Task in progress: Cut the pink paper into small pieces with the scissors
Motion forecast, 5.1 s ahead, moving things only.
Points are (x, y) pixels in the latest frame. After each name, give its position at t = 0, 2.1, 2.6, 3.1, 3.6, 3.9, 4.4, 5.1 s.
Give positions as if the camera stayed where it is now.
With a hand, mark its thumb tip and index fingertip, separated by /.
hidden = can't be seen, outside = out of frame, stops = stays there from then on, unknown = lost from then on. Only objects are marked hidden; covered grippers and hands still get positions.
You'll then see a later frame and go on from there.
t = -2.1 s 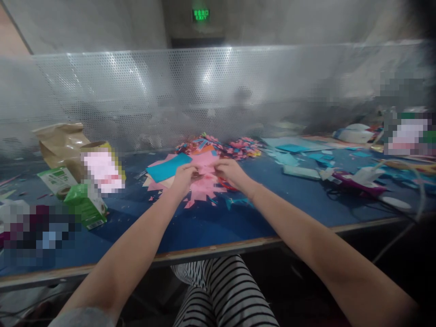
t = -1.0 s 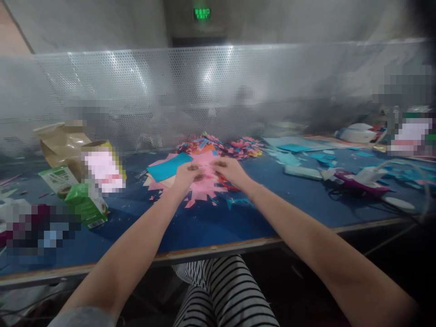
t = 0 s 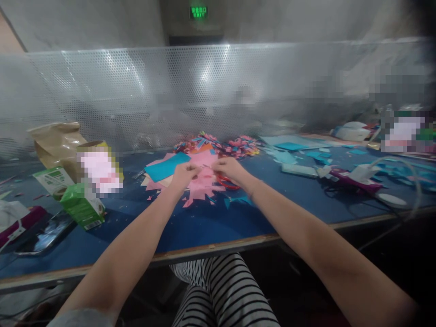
red and yellow scissors: (222, 182) (213, 171) (213, 171) (213, 171) (219, 173) (224, 181) hidden hidden
pink paper piece: (205, 167) (195, 164) (196, 164) (196, 164) (196, 166) (203, 162) stops
left hand: (202, 169)/(200, 170) (195, 158)/(192, 161) (195, 158)/(192, 161) (194, 157)/(191, 161) (196, 162)/(194, 161) (201, 166)/(202, 163) (209, 172)/(210, 169) (203, 172)/(200, 170)
right hand: (210, 168)/(211, 169) (207, 171)/(212, 175) (205, 174)/(209, 176) (204, 172)/(212, 179) (223, 175)/(228, 176) (209, 166)/(212, 176) (208, 167)/(209, 172) (211, 171)/(209, 167)

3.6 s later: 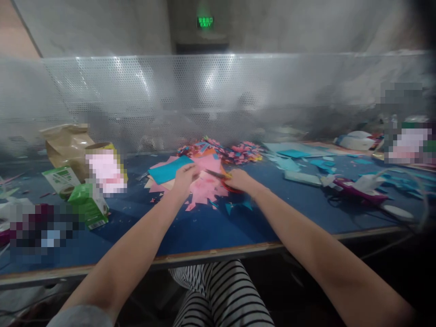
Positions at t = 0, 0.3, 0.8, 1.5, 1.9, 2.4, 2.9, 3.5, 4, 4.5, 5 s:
red and yellow scissors: (222, 178) (226, 186) stops
pink paper piece: (200, 170) (206, 167) stops
left hand: (200, 166)/(198, 165) (205, 170)/(205, 167) (213, 177)/(214, 173) (207, 176)/(204, 174) (203, 175)/(206, 172) (210, 172)/(207, 169) (210, 171)/(208, 164) (209, 170)/(209, 166) (209, 169)/(208, 168) stops
right hand: (225, 180)/(231, 181) (213, 171)/(215, 180) (211, 172)/(213, 176) (214, 175)/(212, 171) (219, 171)/(212, 170) (220, 170)/(213, 168) (217, 170)/(212, 169) (217, 171)/(213, 169) (216, 170)/(216, 163) (213, 170)/(212, 165) (213, 169)/(210, 165)

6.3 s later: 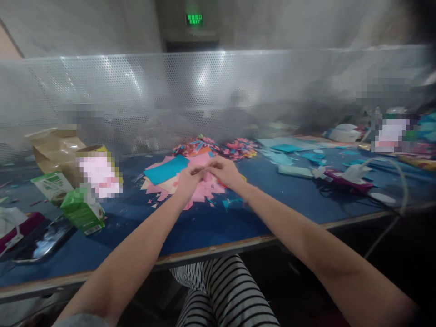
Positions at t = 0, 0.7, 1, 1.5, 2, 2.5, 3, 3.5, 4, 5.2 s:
left hand: (207, 170)/(207, 171) (205, 169)/(206, 171) (204, 170)/(203, 165) (203, 169)/(200, 164) (204, 170)/(202, 166) (201, 168)/(200, 166) (203, 165)/(203, 169) (208, 169)/(206, 172) (207, 169)/(207, 172) (211, 169)/(211, 166)
right hand: (207, 168)/(207, 168) (206, 168)/(208, 166) (209, 166)/(210, 162) (210, 165)/(211, 160) (207, 168)/(205, 168) (207, 167)/(206, 167) (209, 168)/(203, 169) (216, 163)/(207, 157) (216, 166)/(205, 158) (216, 167)/(212, 166)

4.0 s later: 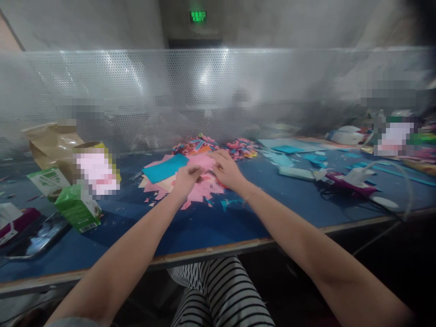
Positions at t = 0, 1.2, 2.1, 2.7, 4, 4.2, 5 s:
left hand: (206, 168)/(206, 172) (210, 168)/(211, 166) (204, 165)/(206, 160) (203, 167)/(205, 162) (204, 168)/(202, 170) (203, 168)/(202, 170) (203, 171)/(201, 177)
right hand: (215, 165)/(204, 157) (215, 166)/(211, 166) (208, 165)/(204, 166) (207, 168)/(202, 167) (207, 167)/(207, 170) stops

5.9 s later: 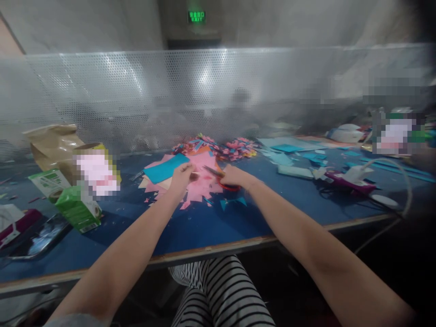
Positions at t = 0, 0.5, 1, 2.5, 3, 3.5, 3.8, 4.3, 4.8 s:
red and yellow scissors: (221, 177) (223, 174) (210, 168) (206, 174) (210, 174) (220, 176) (227, 178) stops
left hand: (198, 165)/(196, 166) (197, 167)/(194, 168) (191, 163)/(189, 164) (191, 163)/(189, 164) (192, 162)/(189, 165) (199, 170)/(193, 164) (203, 176)/(199, 167) stops
right hand: (222, 182)/(225, 178) (220, 176)/(224, 178) (209, 169)/(205, 173) (202, 176)/(204, 178) (207, 173)/(211, 172) unknown

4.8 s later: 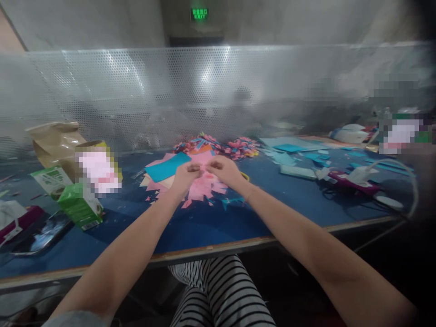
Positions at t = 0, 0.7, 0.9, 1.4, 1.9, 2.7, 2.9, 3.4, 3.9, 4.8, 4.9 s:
left hand: (205, 172)/(202, 166) (203, 168)/(201, 169) (202, 167)/(200, 169) (201, 168)/(198, 170) (201, 166)/(199, 169) (203, 169)/(203, 173) (202, 170)/(203, 173) (202, 169)/(204, 171) (201, 163)/(200, 165) (206, 167)/(203, 166) (207, 169)/(203, 167)

